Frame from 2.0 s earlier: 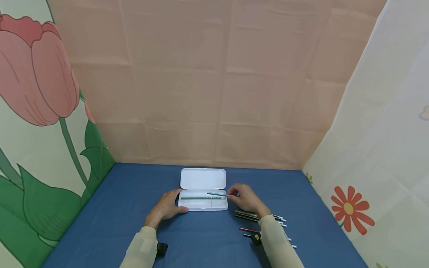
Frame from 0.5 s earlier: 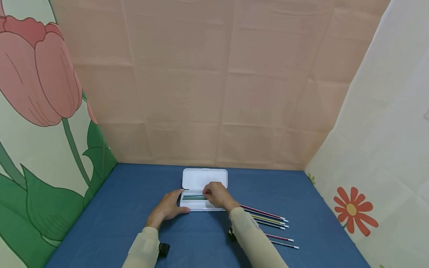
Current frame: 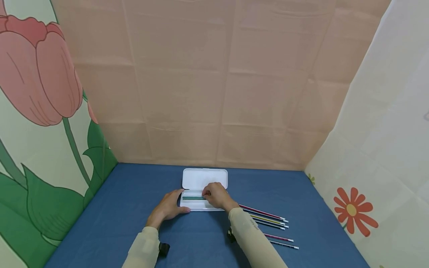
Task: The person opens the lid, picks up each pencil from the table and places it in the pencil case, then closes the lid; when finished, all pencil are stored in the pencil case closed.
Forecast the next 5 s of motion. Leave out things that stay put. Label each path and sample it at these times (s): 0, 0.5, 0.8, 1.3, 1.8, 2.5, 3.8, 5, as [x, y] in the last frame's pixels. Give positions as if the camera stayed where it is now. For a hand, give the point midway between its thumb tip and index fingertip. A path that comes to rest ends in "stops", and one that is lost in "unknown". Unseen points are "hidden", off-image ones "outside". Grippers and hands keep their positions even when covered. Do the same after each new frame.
right hand: [200, 196] [200, 197] [201, 195] [210, 195] [227, 200] [246, 204] [264, 212] [265, 208]

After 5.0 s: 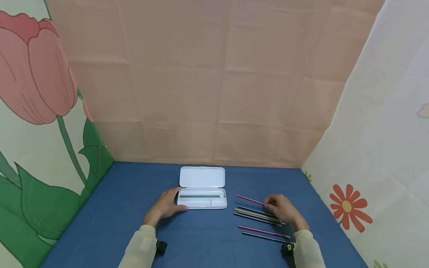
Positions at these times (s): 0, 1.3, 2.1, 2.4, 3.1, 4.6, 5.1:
red pencil: [258, 203] [236, 189] [219, 188] [213, 189] [201, 192] stops
right hand: [262, 205] [241, 192] [225, 190] [219, 191] [209, 193] stops

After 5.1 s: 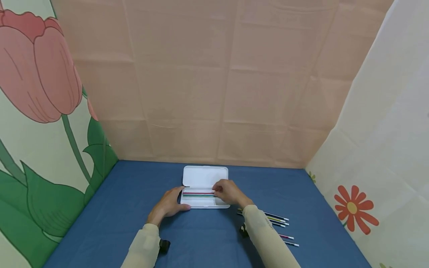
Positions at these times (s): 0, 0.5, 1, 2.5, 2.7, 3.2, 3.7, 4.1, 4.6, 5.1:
right hand: [211, 193] [217, 192] [227, 193] [257, 204] [260, 206] [266, 211] stops

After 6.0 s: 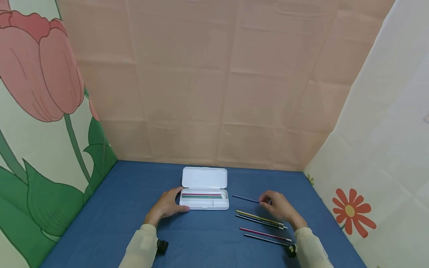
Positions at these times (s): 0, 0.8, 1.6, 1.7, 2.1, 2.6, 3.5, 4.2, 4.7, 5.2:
dark blue pencil: [253, 201] [231, 193] [213, 193] [211, 193] [206, 192] stops
right hand: [257, 203] [236, 196] [217, 194] [216, 193] [210, 193] [207, 193] [207, 194] [210, 193] [215, 195] [229, 199]

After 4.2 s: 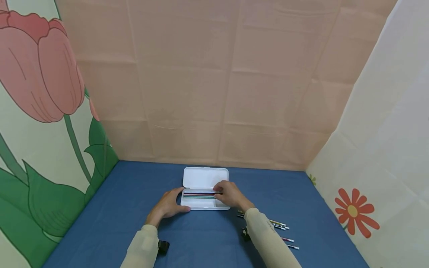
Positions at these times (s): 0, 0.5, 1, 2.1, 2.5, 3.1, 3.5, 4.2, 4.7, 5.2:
yellow pencil: [273, 221] [273, 221] [273, 221] [273, 221] [273, 221] [263, 223] [264, 223] [265, 218] [258, 214] [246, 208]
right hand: [211, 194] [216, 195] [230, 199] [260, 216] [265, 219] [265, 219] [265, 219] [265, 215] [259, 208] [251, 203]

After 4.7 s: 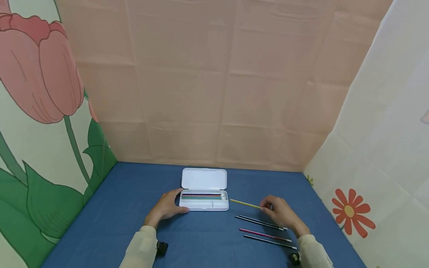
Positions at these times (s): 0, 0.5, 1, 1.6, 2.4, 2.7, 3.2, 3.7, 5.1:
yellow pencil: [253, 205] [243, 201] [234, 197] [217, 194] [205, 191] [203, 191] stops
right hand: [258, 208] [250, 204] [240, 199] [224, 196] [213, 192] [210, 193] [208, 194] [208, 194] [226, 199]

